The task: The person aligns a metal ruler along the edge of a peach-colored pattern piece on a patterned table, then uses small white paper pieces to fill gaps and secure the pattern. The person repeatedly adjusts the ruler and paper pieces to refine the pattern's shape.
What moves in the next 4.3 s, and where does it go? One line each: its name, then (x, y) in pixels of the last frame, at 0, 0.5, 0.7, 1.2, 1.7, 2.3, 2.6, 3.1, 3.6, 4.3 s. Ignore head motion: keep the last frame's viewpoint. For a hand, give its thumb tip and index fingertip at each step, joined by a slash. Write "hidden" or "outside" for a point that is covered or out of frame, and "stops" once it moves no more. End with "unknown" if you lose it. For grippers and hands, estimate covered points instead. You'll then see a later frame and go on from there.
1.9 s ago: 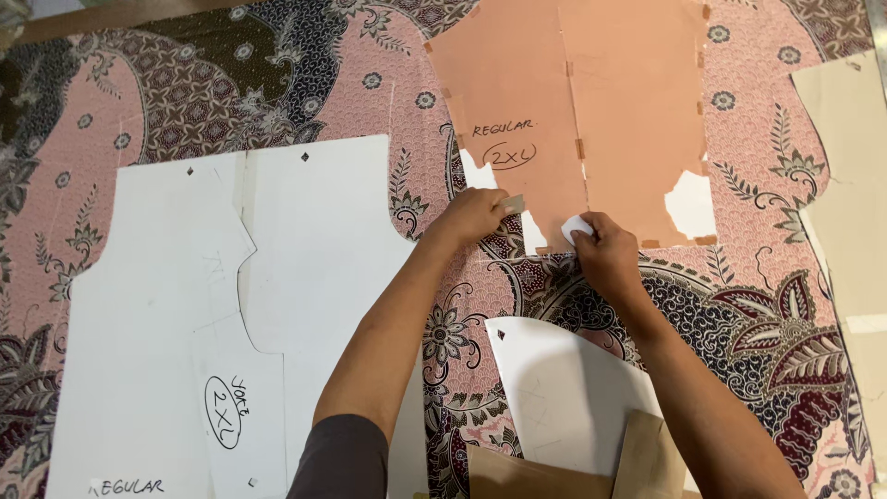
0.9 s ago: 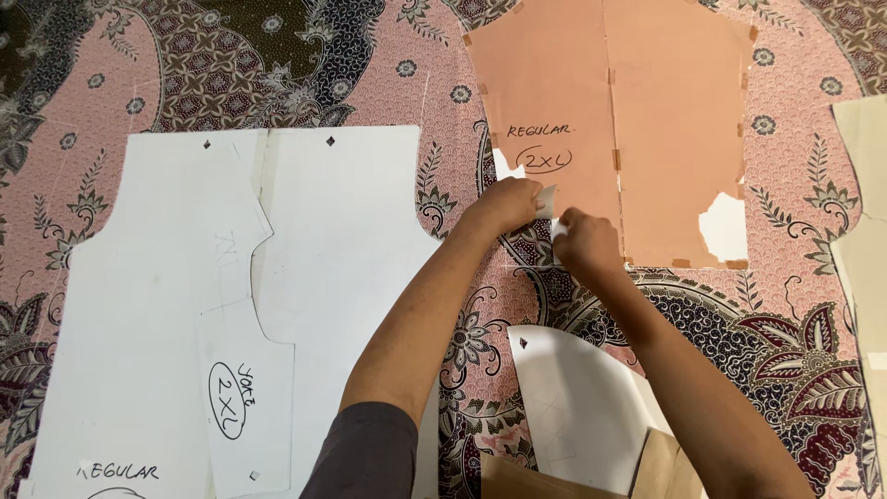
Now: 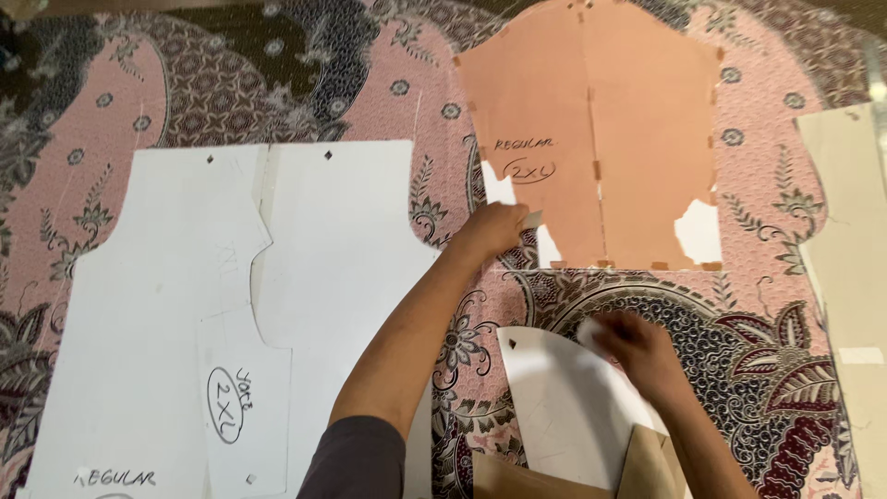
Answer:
peach sleeve pattern piece: (592, 139) (594, 143) (586, 147) (595, 87) (575, 144) (568, 160) (556, 160) (598, 134) stops
white tailor's chalk: (589, 333) outside outside outside outside hidden hidden hidden hidden hidden
left hand: (519, 227)/(518, 224) (502, 258)/(523, 243) (501, 250)/(520, 239) (490, 152)/(505, 119) (499, 238)/(494, 222) (515, 254)/(499, 239) (516, 256)/(478, 228) (522, 235)/(495, 201) (524, 241)/(498, 201) (529, 239)/(503, 199)
right hand: (601, 335)/(601, 322) (683, 490)/(673, 475) (693, 498)/(682, 482) outside/(691, 489) outside outside (754, 399)/(751, 366) (712, 312)/(717, 278) (719, 296)/(730, 271) (711, 292)/(721, 271)

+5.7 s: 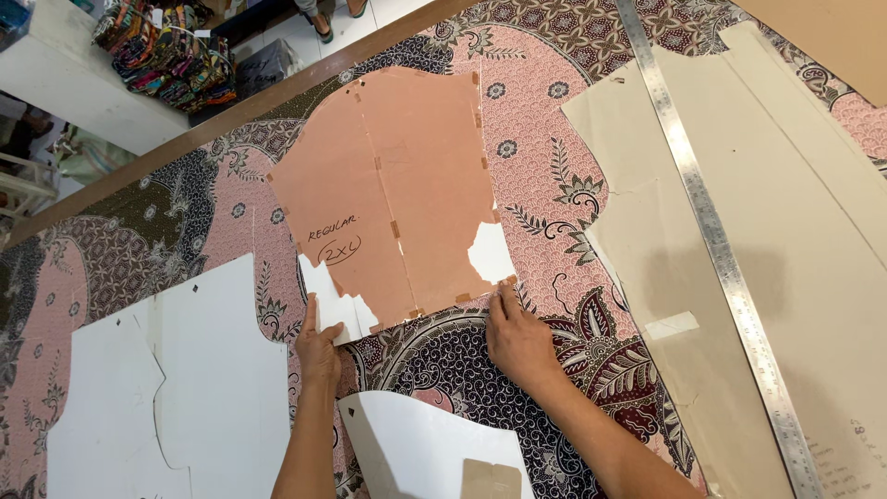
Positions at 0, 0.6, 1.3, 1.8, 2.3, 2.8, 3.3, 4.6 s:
white tailor's chalk: hidden hidden hidden hidden (504, 171) (484, 162) (508, 232) (526, 293)
left hand: (342, 326)/(314, 295) (342, 326)/(318, 299) (399, 256)/(398, 244) (490, 269)/(485, 232) (492, 271)/(491, 228) (489, 271)/(492, 225) (489, 273)/(492, 228) (494, 280)/(492, 225)
right hand: (490, 321)/(498, 295) (491, 322)/(499, 295) (488, 323)/(496, 299) (515, 257)/(525, 254) (504, 168)/(507, 164) (485, 158)/(494, 146) (512, 238)/(515, 232) (533, 285)/(530, 279)

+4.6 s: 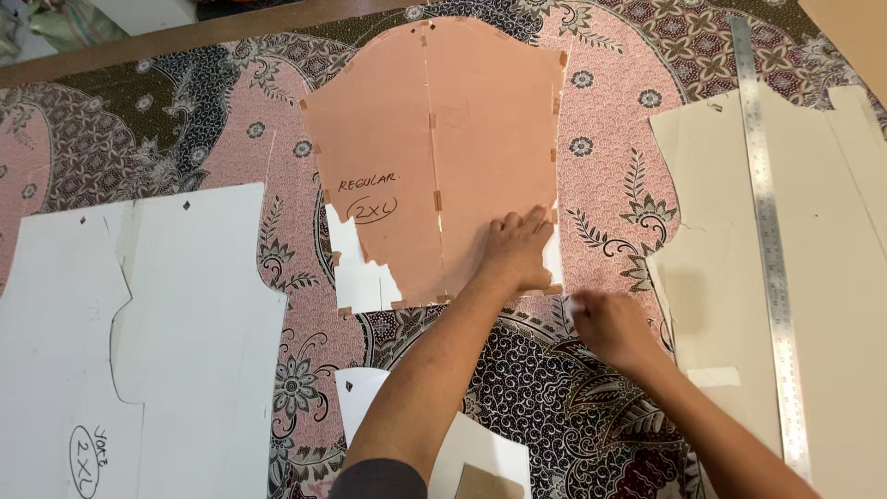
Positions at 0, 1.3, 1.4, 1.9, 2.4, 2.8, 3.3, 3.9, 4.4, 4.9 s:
peach sleeve pattern piece: (435, 162) (424, 183) (424, 182) (422, 173) (422, 172) (423, 172) (421, 171) stops
white tailor's chalk: (570, 308) hidden hidden hidden hidden hidden hidden hidden (508, 266) (343, 222)
left hand: (539, 285)/(550, 225) (381, 325)/(364, 300) (380, 327)/(366, 300) (380, 325)/(366, 300) (382, 323)/(363, 297) (381, 323)/(362, 298) (383, 322)/(363, 298) (381, 322)/(361, 297) (382, 330)/(367, 304) (372, 333)/(358, 304)
right hand: (582, 303)/(577, 294) (559, 252)/(563, 252) (564, 247)/(568, 247) (565, 247)/(571, 243) (561, 254)/(568, 253) (561, 254)/(567, 254) (556, 252)/(563, 254) (547, 254)/(556, 256) (504, 255)/(506, 245) (337, 224)/(346, 213)

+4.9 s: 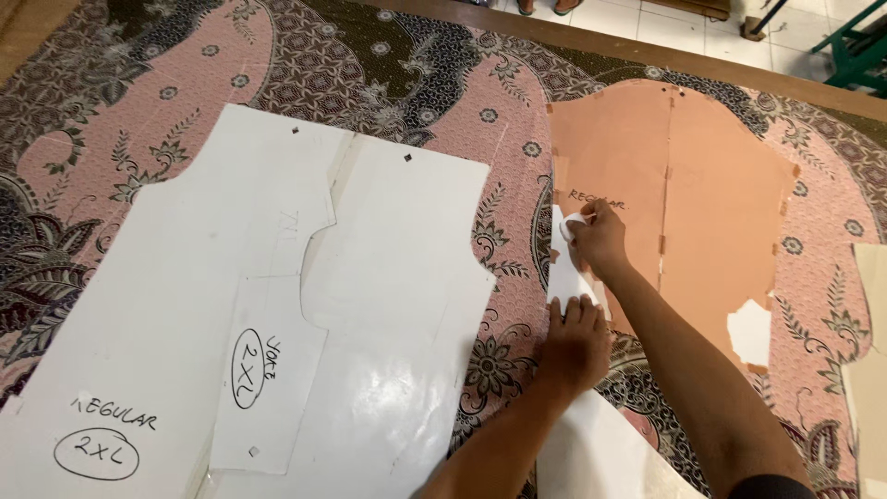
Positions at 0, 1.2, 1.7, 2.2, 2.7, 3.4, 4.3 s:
peach sleeve pattern piece: (665, 212) (665, 212) (665, 212) (665, 212) (665, 212) (688, 226) (724, 229)
white tailor's chalk: (575, 225) (560, 246) (555, 268) (555, 276) (588, 252) outside outside
left hand: (606, 336)/(596, 305) (600, 332)/(592, 303) (605, 329)/(595, 302) (608, 331)/(597, 308) (608, 336)/(595, 304) (595, 324)/(567, 296) (682, 263)/(670, 256)
right hand: (571, 224)/(581, 218) (560, 243)/(569, 235) (555, 272)/(561, 264) (557, 281)/(558, 272) (589, 252)/(594, 247) outside outside

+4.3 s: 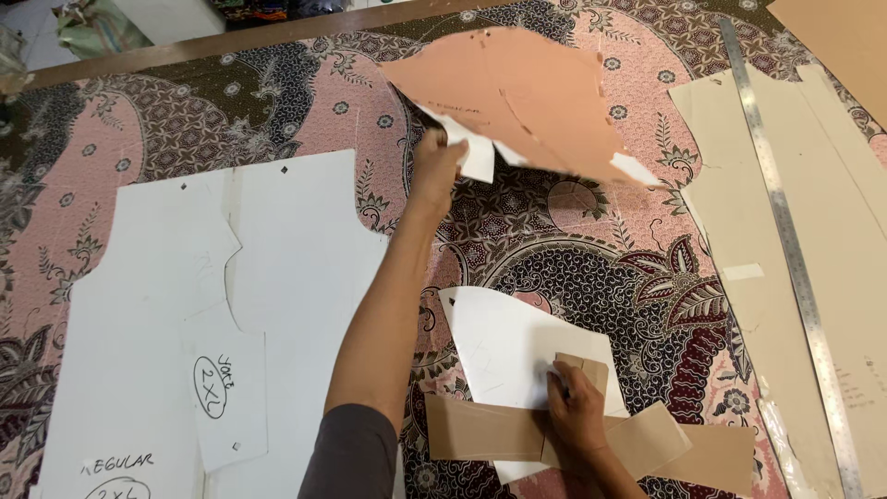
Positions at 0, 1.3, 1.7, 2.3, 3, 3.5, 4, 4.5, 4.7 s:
peach sleeve pattern piece: (516, 108) (502, 347) (508, 333) (533, 365) (427, 326) (415, 407) (196, 350) (206, 363) (206, 363)
left hand: (467, 147)/(459, 145) outside/(464, 449) outside (466, 478)/(473, 453) outside/(379, 454) (326, 482)/(326, 437) outside/(66, 478) (139, 460)/(122, 450) (247, 436)/(230, 430)
right hand: (551, 378)/(556, 366) (605, 490)/(610, 440) (662, 446)/(644, 400) (683, 475)/(662, 429) (572, 494)/(560, 483) outside (569, 498)/(586, 449) (652, 470)/(678, 430) (658, 470)/(690, 436)

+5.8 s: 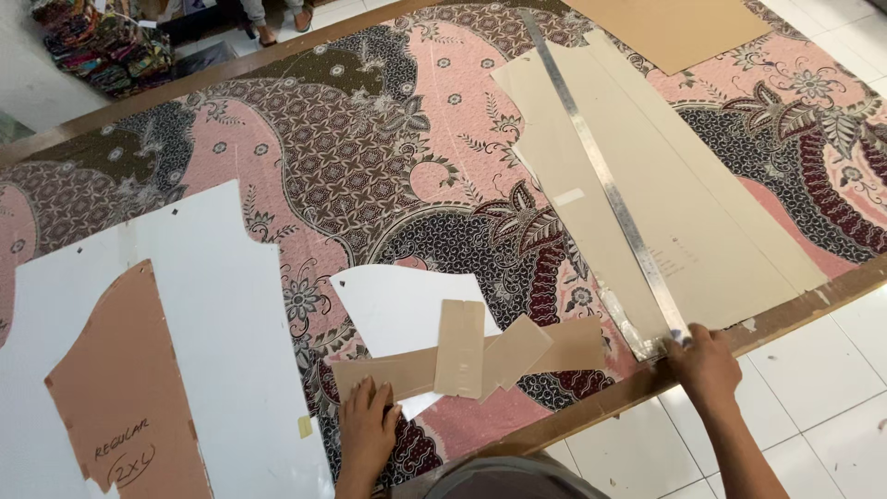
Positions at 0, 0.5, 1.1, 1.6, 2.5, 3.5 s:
long metal ruler: (603, 172) (601, 180) (602, 183) (609, 185) (603, 189) (606, 192)
left hand: (397, 408)/(384, 386) (393, 397)/(378, 382) (549, 341)/(544, 323) (603, 285)/(595, 276) (591, 284)/(581, 285) (621, 262)/(617, 255)
right hand: (663, 341)/(686, 329) (678, 370)/(700, 363) (670, 365)/(691, 345) (713, 359)/(721, 338) (709, 362)/(714, 344) (720, 354)/(725, 334)

